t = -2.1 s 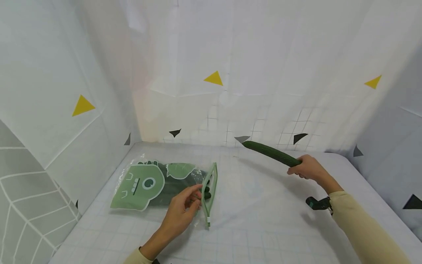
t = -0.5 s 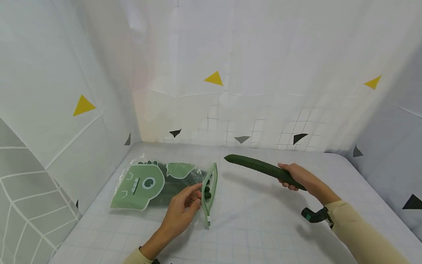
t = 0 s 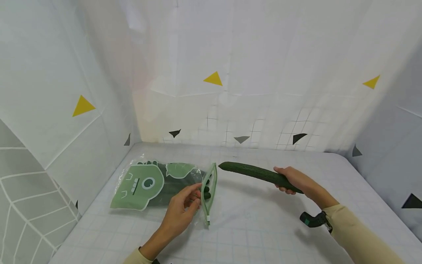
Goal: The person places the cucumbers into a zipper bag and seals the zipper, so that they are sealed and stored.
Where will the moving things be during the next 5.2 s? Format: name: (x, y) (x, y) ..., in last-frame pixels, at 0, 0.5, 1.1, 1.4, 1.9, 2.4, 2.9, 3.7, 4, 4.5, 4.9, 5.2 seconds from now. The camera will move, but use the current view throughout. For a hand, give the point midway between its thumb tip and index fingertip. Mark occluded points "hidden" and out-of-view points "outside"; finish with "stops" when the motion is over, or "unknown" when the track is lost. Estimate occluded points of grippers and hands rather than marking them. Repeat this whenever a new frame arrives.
long green cucumber: (260, 173) (256, 179) (246, 182) (240, 182) (231, 181) (225, 182) (217, 182) (208, 182) stops
right hand: (279, 178) (274, 183) (266, 186) (261, 185) (252, 185) (247, 185) (240, 186) (228, 185) (230, 182) (240, 189) (244, 192) (247, 191)

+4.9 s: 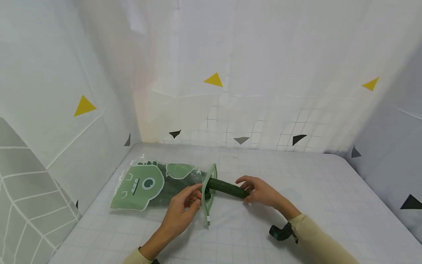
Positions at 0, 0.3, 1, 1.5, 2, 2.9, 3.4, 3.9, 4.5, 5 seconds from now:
long green cucumber: (209, 183) (210, 183) (210, 183) (208, 181) (201, 179) (194, 178) (187, 178) (181, 178) (174, 178) (169, 178)
right hand: (244, 192) (246, 191) (245, 199) (244, 196) (243, 192) (234, 192) (228, 193) (223, 191) (217, 189) (210, 189)

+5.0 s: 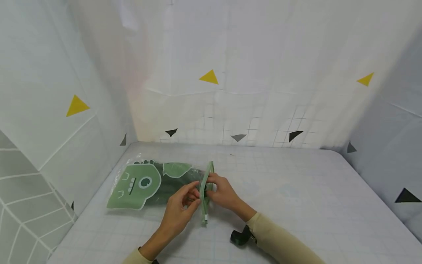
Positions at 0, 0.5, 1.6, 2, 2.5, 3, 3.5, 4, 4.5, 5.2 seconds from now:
left hand: (205, 191) (205, 191) (206, 193) (208, 196) (206, 199) (208, 211) (209, 229) (208, 229) (209, 228) (204, 229)
right hand: (207, 187) (205, 187) (220, 187) (224, 167) (218, 164) (217, 163) (218, 164) (219, 167) (222, 173) (216, 192)

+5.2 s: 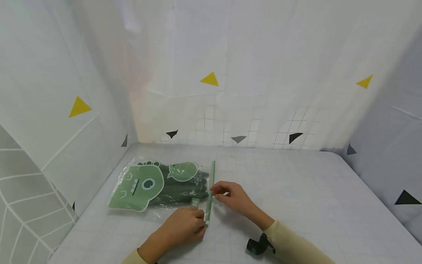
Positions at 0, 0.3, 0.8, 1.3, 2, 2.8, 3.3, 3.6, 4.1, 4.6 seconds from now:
right hand: (217, 192) (218, 203) (212, 219) (210, 221) (210, 216) (212, 212) (212, 208) (213, 205) (213, 202) (213, 198)

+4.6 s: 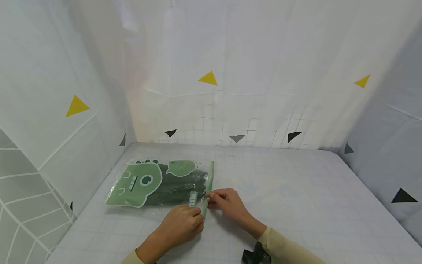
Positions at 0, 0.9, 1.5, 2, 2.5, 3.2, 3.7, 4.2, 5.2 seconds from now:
right hand: (211, 195) (212, 193) (210, 193) (211, 191) (212, 188) (212, 182) (212, 180) (212, 177) (213, 170)

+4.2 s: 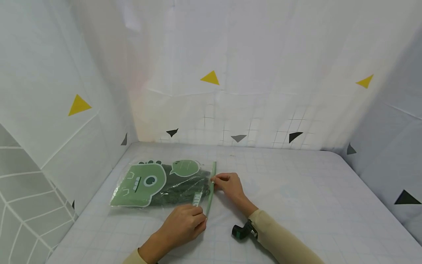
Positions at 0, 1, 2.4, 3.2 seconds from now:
right hand: (216, 179) (217, 172) (219, 162) (222, 161)

